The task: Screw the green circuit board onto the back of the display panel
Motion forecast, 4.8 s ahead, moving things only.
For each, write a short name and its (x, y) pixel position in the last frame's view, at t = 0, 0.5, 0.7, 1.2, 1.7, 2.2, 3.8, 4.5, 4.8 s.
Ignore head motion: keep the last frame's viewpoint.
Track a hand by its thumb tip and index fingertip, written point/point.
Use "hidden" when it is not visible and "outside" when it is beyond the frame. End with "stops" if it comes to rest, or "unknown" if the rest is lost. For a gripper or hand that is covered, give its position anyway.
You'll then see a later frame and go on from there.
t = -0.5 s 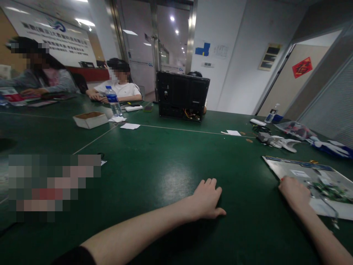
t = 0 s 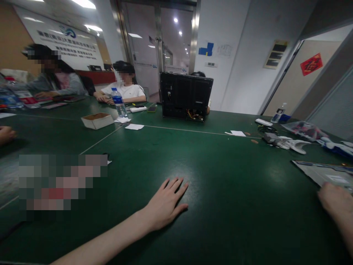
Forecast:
silver display panel: (339, 180) (329, 186) (326, 188) (275, 209) (246, 213) (241, 212) (177, 211) stops
orange and black screwdriver: hidden hidden hidden hidden (185, 245) (208, 246) (242, 215) (215, 192) (213, 193)
left hand: (189, 205)/(190, 184) (188, 202)/(190, 184) (188, 203)/(189, 184) (188, 203)/(189, 184) (193, 200)/(198, 184) (206, 207)/(199, 181) (159, 178)/(154, 182) (154, 210)/(161, 201) (155, 209)/(156, 206)

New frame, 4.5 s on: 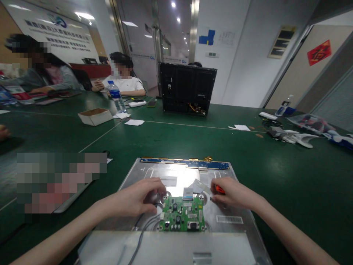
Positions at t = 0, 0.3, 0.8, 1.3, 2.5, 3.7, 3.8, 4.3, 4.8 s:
green circuit board: (183, 213) (183, 213) (183, 213) (183, 213) (183, 213) (181, 199) (182, 204) (183, 214) (182, 214)
orange and black screwdriver: (219, 189) (217, 190) (213, 197) (215, 197) (196, 178) hidden hidden (220, 214) (218, 216)
left hand: (156, 209)/(163, 199) (158, 207)/(158, 204) (156, 204)/(154, 209) (149, 203)/(151, 210) (159, 189)/(161, 189) unknown
right hand: (214, 199)/(214, 196) (211, 197)/(210, 197) (211, 194)/(210, 196) (214, 195)/(213, 196) (191, 180)/(189, 178) (205, 208)/(199, 203) (207, 212)/(198, 206) (210, 226)/(202, 200) (204, 230)/(200, 198)

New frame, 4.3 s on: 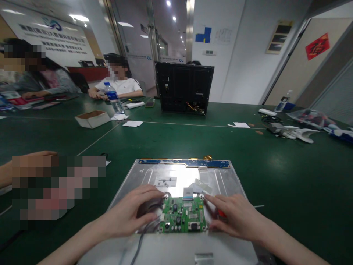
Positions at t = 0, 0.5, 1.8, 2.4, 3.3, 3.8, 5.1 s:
orange and black screwdriver: (221, 213) (219, 215) (214, 181) (220, 180) (221, 177) (220, 177) (221, 179)
left hand: (157, 216)/(167, 199) (160, 230)/(171, 198) (171, 168)/(170, 169) (168, 172)/(168, 174) (166, 171)/(167, 175) (168, 176)/(169, 178) (169, 181)/(169, 183)
right hand: (211, 225)/(203, 200) (205, 230)/(201, 197) (213, 163)/(207, 177) (220, 161)/(214, 174) (220, 160)/(219, 172) (217, 159)/(219, 173) (219, 161)/(220, 175)

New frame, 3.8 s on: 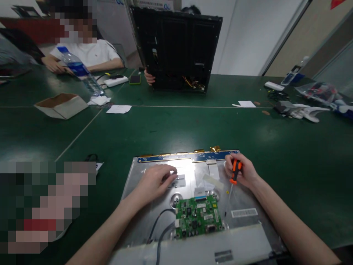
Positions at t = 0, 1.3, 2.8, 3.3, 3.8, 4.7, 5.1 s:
orange and black screwdriver: (235, 174) (236, 177) (211, 177) (209, 175) (209, 178) stops
left hand: (176, 175)/(176, 175) (177, 180)/(176, 181) (180, 198)/(177, 201) (179, 202)/(177, 204) (181, 203)/(179, 204) (180, 207)/(180, 206) (180, 206)/(184, 206)
right hand: (231, 154)/(233, 169) (234, 157)/(235, 172) (221, 168)/(214, 171) (210, 165)/(206, 170) (209, 167)/(205, 172) (208, 169)/(205, 173) (208, 170)/(205, 173)

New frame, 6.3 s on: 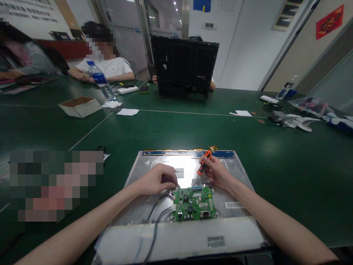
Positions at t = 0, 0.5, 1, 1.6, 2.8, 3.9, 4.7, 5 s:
orange and black screwdriver: (202, 166) (203, 163) (202, 165) (203, 165) (191, 169) (180, 170) (176, 175) (178, 173)
right hand: (202, 156)/(202, 164) (202, 154)/(201, 161) (201, 155)/(201, 162) (201, 155)/(201, 162) (189, 178)/(184, 166) (179, 178)/(172, 168) (177, 184)/(164, 168) (178, 180)/(166, 166)

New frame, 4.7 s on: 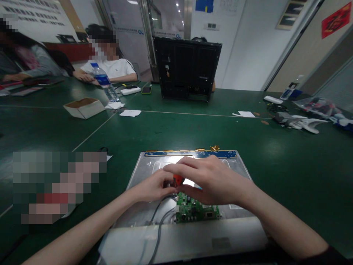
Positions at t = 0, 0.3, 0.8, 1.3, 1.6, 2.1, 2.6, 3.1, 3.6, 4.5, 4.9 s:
orange and black screwdriver: (178, 180) (180, 178) (183, 177) (182, 177) (182, 176) (184, 176) (184, 176) (184, 177) (185, 177) stops
right hand: (179, 189)/(166, 173) (180, 185)/(168, 171) (187, 183)/(171, 169) (182, 185)/(170, 169) (184, 182)/(171, 169) (189, 181)/(173, 169) (189, 183)/(171, 167) (183, 185)/(172, 170) (182, 182)/(179, 174) (190, 183)/(180, 174) (182, 186)/(184, 178)

